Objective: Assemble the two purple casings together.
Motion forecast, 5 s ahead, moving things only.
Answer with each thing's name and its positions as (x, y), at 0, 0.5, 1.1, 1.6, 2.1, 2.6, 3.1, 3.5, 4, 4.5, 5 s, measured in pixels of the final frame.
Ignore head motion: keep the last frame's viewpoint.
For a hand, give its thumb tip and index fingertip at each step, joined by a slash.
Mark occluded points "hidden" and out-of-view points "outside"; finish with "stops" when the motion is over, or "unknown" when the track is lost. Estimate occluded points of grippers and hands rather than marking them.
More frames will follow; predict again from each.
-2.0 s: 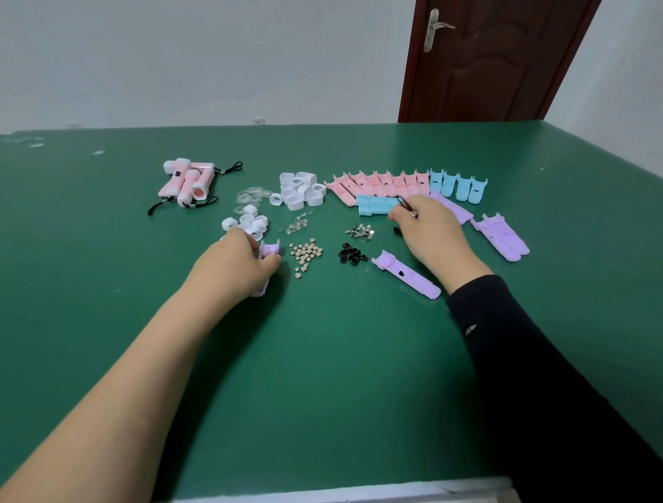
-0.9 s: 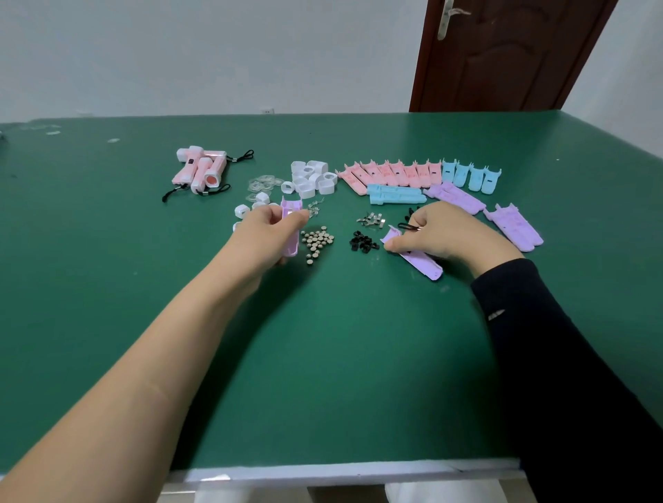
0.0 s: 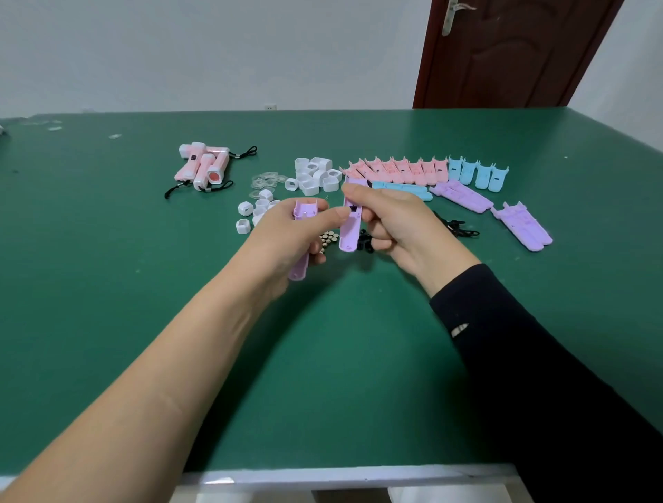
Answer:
plain purple casing half: (301, 242) (302, 244) (305, 234) (314, 238) (303, 237) (300, 230) (313, 218) (311, 214) (303, 209) (311, 205) (314, 212)
purple casing half with black switch: (351, 215) (339, 207) (337, 210) (337, 230) (319, 222) (320, 217) (319, 172) (312, 196) (312, 201) (319, 197) (323, 204)
black wrist strap: (374, 207) (371, 222) (370, 221) (350, 197) (356, 212) (357, 203) (359, 195) (346, 207) (336, 213) (339, 213) (354, 231)
left hand: (346, 212)/(335, 222) (337, 210)/(347, 220) (304, 192)/(339, 201) (301, 192)/(341, 202) (306, 196)/(322, 201) (305, 187)/(313, 198) (298, 180)/(312, 176) (299, 178)/(319, 181) (296, 176)/(308, 172) (291, 168)/(318, 175) (297, 169)/(320, 182)
right hand: (341, 187)/(357, 206) (338, 189)/(332, 203) (332, 194)/(322, 208) (327, 207)/(336, 209) (347, 187)/(326, 195) (318, 201)/(314, 238) (333, 191)/(335, 202) (317, 206)/(321, 208) (312, 217)/(311, 210) (316, 221)/(316, 214) (315, 219)/(315, 219)

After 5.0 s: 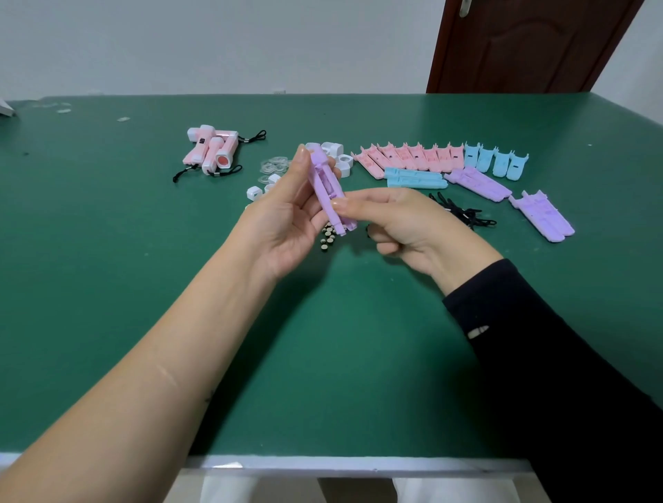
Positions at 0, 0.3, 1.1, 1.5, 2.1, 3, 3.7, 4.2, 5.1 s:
plain purple casing half: (325, 197) (321, 202) (315, 208) (316, 210) (316, 217) (288, 193) (290, 193) (291, 191) (285, 190)
purple casing half with black switch: (335, 189) (335, 197) (328, 202) (326, 203) (325, 210) (292, 182) (293, 181) (295, 179) (289, 180)
black wrist strap: (366, 217) (376, 229) hidden hidden hidden (354, 194) (350, 200) (352, 199) (340, 202)
left hand: (308, 151)/(332, 165) (313, 151)/(334, 170) (309, 157)/(331, 177) (309, 161)/(330, 177) (313, 171)/(334, 180) (257, 162)/(282, 159) (261, 160)/(282, 164) (265, 160)/(294, 163) (256, 161)/(278, 167)
right hand: (326, 203)/(326, 205) (332, 213)/(328, 221) (321, 219)/(325, 224) (316, 219)/(328, 225) (309, 217)/(322, 229) (332, 191)/(329, 192) (331, 191)/(326, 191) (331, 188)/(329, 188) (318, 200)/(312, 196)

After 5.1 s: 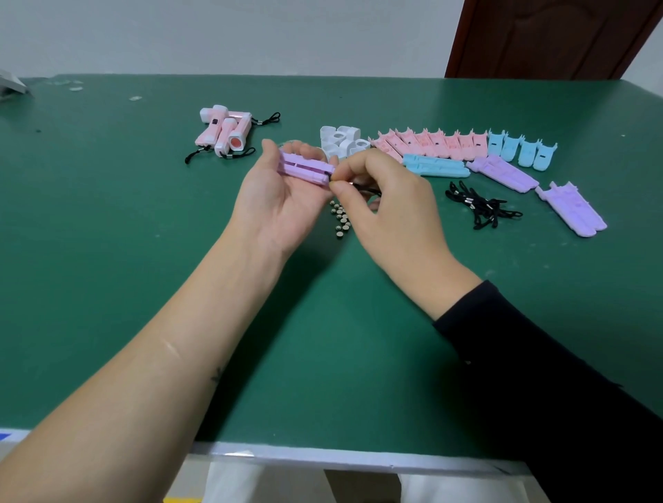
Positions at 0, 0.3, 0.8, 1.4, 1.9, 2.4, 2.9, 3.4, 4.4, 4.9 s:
black wrist strap: (360, 187) (362, 180) (352, 182) (355, 254) (367, 180) (364, 178) (368, 186) (365, 187) (354, 195) (359, 192)
left hand: (272, 141)/(295, 148) (274, 134)/(297, 140) (272, 134)/(298, 140) (263, 137)/(284, 146) (269, 130)/(295, 132) (269, 134)/(291, 139) (273, 132)/(295, 138) (274, 130)/(296, 138) (277, 126)/(297, 131) (275, 129)/(298, 138)
right hand: (337, 183)/(331, 179) (341, 176)/(334, 172) (338, 183)/(335, 158) (355, 200)/(370, 207) (375, 178)/(371, 184) (353, 173)/(349, 169) (349, 179)/(341, 175) (349, 180)/(333, 174) (342, 165)/(350, 193) (329, 180)/(339, 165)

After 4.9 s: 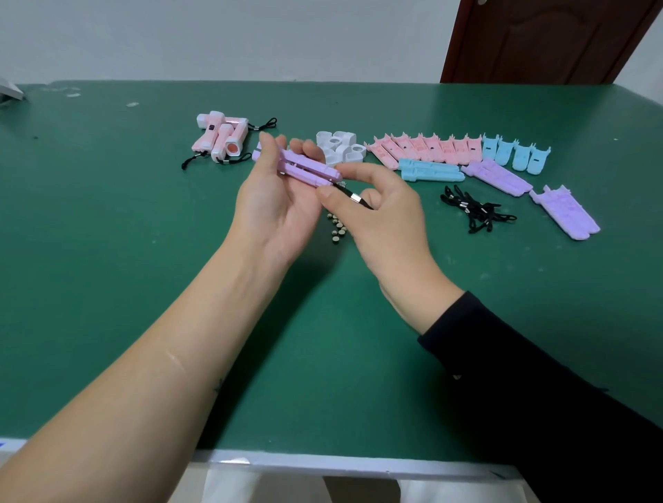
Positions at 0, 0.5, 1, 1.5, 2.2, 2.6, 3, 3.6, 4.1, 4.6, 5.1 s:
plain purple casing half: (298, 173) (301, 175) (303, 179) (306, 180) (305, 176) (314, 181) (319, 184) (323, 181) (323, 177) (332, 168) (334, 165)
purple casing half with black switch: (305, 162) (306, 165) (307, 170) (310, 171) (310, 167) (320, 171) (326, 174) (331, 171) (331, 167) (341, 160) (346, 152)
black wrist strap: (354, 197) (357, 197) (357, 199) (353, 204) (364, 201) (356, 207) (358, 233) (368, 234) (378, 266) (380, 261) (375, 234)
left hand: (271, 135)/(293, 144) (272, 138)/(291, 149) (275, 147)/(295, 158) (279, 145)/(300, 156) (298, 140)/(317, 146) (310, 144)/(325, 146) (318, 143)/(342, 151) (323, 136)/(333, 143) (327, 143)/(332, 151) (327, 151)/(339, 165) (329, 149)/(338, 163)
right hand: (324, 185)/(334, 170) (328, 186)/(335, 170) (321, 186)/(326, 167) (324, 186)/(324, 160) (323, 185)/(330, 168) (344, 176)/(339, 201) (345, 181)/(330, 201) (344, 175)/(332, 200) (342, 181)/(343, 201) (358, 174)/(345, 191) (362, 174)/(348, 186)

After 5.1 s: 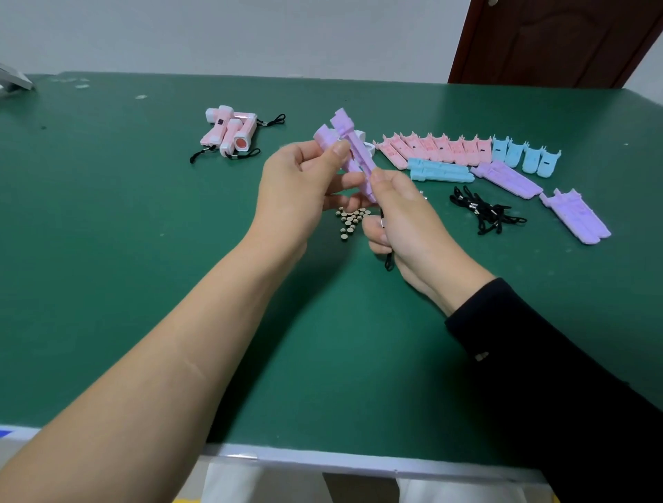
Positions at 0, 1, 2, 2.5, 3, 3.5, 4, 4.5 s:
plain purple casing half: (345, 162) (344, 166) (334, 181) (337, 189) (348, 186) (344, 180) (356, 181) (357, 180)
purple casing half with black switch: (357, 149) (354, 157) (343, 172) (348, 176) (351, 165) (354, 173) (367, 176) (372, 172)
black wrist strap: (385, 232) (385, 230) (390, 250) (393, 211) (397, 231) stops
left hand: (341, 146)/(349, 160) (341, 145)/(342, 150) (340, 153)/(341, 160) (344, 154)/(345, 167) (353, 153)/(355, 158) (348, 148)/(349, 150) (354, 156)/(357, 144) (355, 152)/(359, 137)
right hand: (373, 171)/(359, 183) (367, 182)/(361, 192) (355, 188)/(347, 192) (399, 194)/(375, 178) (358, 183)/(358, 160) (349, 191)/(347, 169) (364, 179)/(356, 165) (373, 171)/(360, 158)

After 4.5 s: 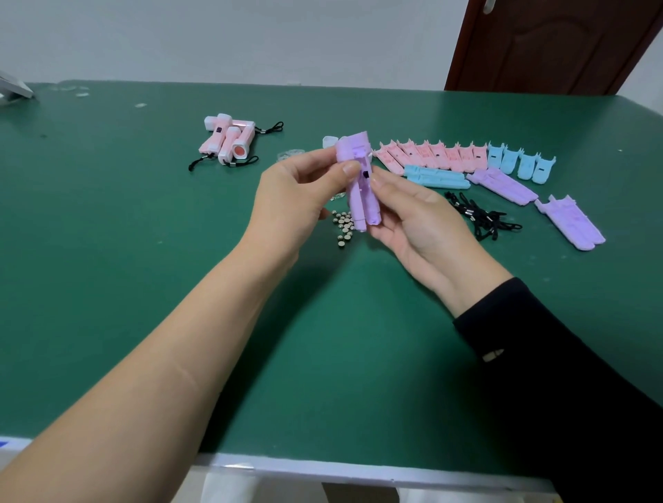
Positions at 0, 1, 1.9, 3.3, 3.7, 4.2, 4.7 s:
plain purple casing half: (353, 188) (353, 189) (358, 204) (368, 188) (366, 190) (368, 191) (358, 189)
purple casing half with black switch: (368, 180) (364, 185) (366, 197) (370, 178) (369, 180) (371, 180) (355, 182)
left hand: (351, 161)/(355, 146) (355, 162)/(354, 149) (355, 180)/(359, 179) (346, 178)/(343, 166) (349, 199)/(345, 173) (348, 169)/(354, 173) (355, 184)/(361, 181)
right hand: (369, 179)/(356, 167) (361, 187)/(355, 172) (364, 194)/(354, 180) (364, 195)/(358, 168) (363, 198)/(356, 171) (364, 198)/(357, 172) (363, 193)/(373, 165)

